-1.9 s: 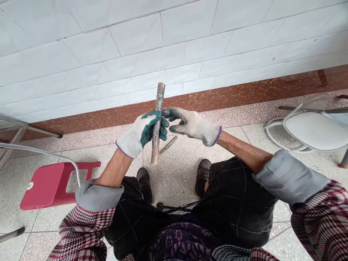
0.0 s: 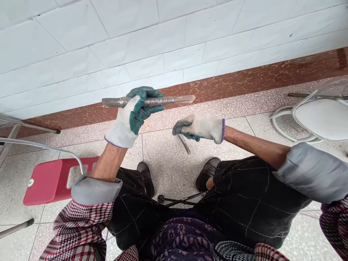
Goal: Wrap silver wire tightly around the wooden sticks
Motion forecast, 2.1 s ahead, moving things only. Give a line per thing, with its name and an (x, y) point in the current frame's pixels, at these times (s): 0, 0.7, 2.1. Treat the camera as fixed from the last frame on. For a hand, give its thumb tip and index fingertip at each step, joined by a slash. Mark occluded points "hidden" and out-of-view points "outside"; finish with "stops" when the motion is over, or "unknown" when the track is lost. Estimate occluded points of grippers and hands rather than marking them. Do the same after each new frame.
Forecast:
long wire-wrapped wooden stick: (148, 102) (153, 110) (167, 106)
short stick wound with silver wire: (184, 144) (174, 143) (183, 143)
left hand: (149, 89)/(153, 95) (161, 117)/(162, 107) (166, 125)/(164, 124)
right hand: (176, 132)/(174, 135) (175, 116)/(172, 120) (184, 131)/(180, 134)

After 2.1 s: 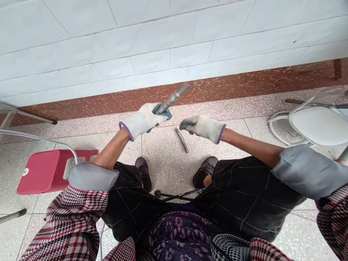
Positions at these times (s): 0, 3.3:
short stick wound with silver wire: (182, 140) (170, 148)

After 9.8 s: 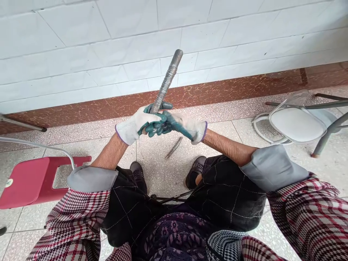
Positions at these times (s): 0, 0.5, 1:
long wire-wrapped wooden stick: (164, 88) (163, 128) hidden
short stick wound with silver wire: (174, 148) (181, 147) (187, 154)
left hand: (164, 118)/(169, 110) (146, 130)/(150, 129) unknown
right hand: (161, 112)/(160, 123) (177, 114)/(175, 117) (167, 143)/(164, 147)

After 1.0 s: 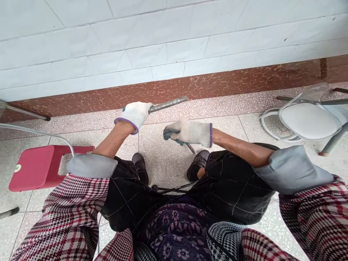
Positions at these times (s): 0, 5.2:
short stick wound with silver wire: (190, 147) (180, 146)
right hand: (170, 135)/(166, 139) (178, 118)/(178, 114)

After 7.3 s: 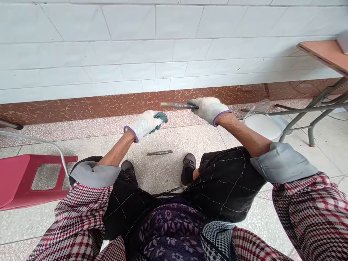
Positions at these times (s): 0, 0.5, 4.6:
long wire-wrapped wooden stick: (182, 106) (171, 106) hidden
short stick wound with silver wire: (159, 153) (161, 145) (161, 152)
right hand: (192, 112)/(188, 109) (183, 118)/(175, 112) unknown

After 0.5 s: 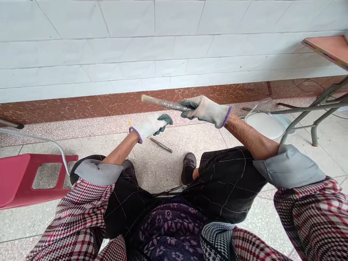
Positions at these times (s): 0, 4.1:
left hand: (167, 123)/(171, 123) (159, 124)/(163, 122)

